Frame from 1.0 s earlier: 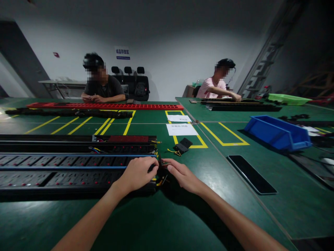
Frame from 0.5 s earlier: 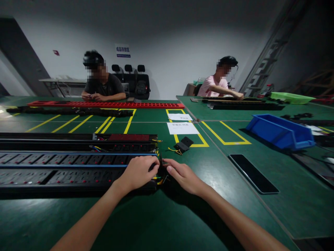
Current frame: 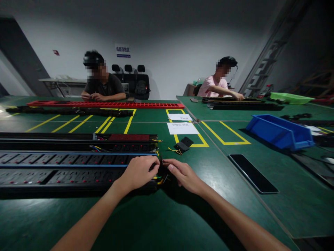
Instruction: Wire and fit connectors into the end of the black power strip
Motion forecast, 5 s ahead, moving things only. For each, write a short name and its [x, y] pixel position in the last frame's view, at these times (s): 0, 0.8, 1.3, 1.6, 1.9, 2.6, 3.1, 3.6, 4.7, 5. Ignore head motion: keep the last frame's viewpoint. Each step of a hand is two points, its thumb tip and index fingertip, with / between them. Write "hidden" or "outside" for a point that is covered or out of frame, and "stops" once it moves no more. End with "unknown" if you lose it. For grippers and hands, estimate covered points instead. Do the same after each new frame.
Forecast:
left hand: [157, 166]/[159, 167] [157, 165]/[158, 166] [156, 165]/[159, 165] [156, 166]/[159, 165] [156, 163]/[158, 161] [162, 170]/[165, 170] [150, 150]/[148, 151] [144, 144]/[142, 145] [153, 149]/[155, 151] [153, 145]/[152, 149]
right hand: [169, 166]/[162, 163] [179, 162]/[174, 155] [177, 163]/[169, 158] [177, 162]/[170, 161] [175, 161]/[175, 162] [173, 172]/[170, 170] [185, 155]/[187, 155] [185, 156]/[186, 156] [178, 157]/[179, 157] [177, 157]/[178, 157]

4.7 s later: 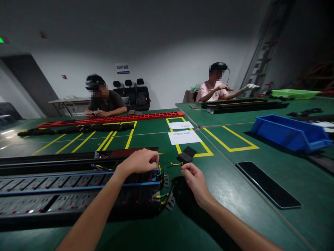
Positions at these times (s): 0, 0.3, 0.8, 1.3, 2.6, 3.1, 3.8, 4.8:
left hand: [154, 165]/[157, 167] [154, 161]/[154, 164] [155, 163]/[155, 166] [155, 162]/[156, 166] [161, 161]/[157, 164] stops

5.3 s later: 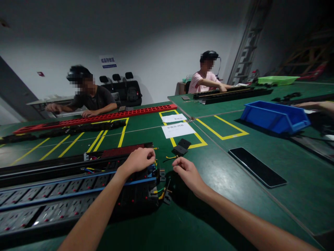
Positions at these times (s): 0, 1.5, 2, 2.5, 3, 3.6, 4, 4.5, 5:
right hand: [175, 168]/[174, 167] [165, 163]/[159, 160] [165, 162]/[157, 156] [165, 162]/[157, 159] [165, 163]/[156, 158] [164, 163]/[155, 158] [163, 164]/[153, 157] [164, 162]/[155, 158] [167, 163]/[163, 162]

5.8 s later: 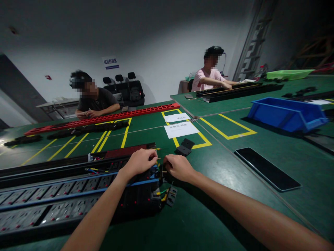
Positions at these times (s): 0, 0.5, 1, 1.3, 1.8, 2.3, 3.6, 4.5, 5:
right hand: [169, 164]/[166, 166] [169, 165]/[166, 166] [168, 165]/[165, 166] [168, 165]/[165, 166] [169, 165]/[166, 166] [169, 165]/[166, 166] [175, 153]/[171, 155] [178, 165]/[178, 167] [194, 154]/[190, 155]

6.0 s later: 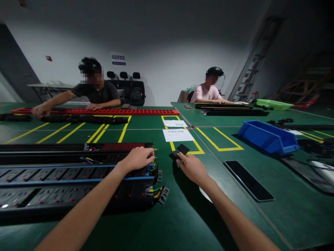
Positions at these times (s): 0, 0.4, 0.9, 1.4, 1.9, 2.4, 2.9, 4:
small black square plate: [175, 155] [172, 160] [171, 161] [167, 156] [162, 159] [159, 158] [156, 162] [157, 165]
right hand: [178, 160]/[178, 156] [176, 158]/[178, 160] [175, 157]/[177, 156] [172, 156]/[171, 152] [166, 164]/[162, 158] [163, 163]/[158, 158] [166, 167]/[155, 158] [165, 170]/[154, 159]

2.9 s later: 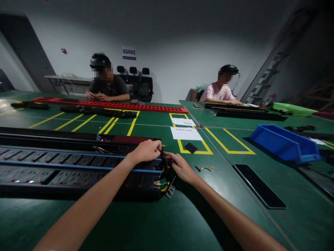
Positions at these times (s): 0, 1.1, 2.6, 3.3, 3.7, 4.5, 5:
left hand: [157, 150]/[159, 151] [159, 154]/[160, 154] [154, 149]/[153, 151] stops
right hand: [173, 163]/[163, 153] [172, 165]/[162, 153] [175, 158]/[170, 156] [174, 159]/[169, 158] stops

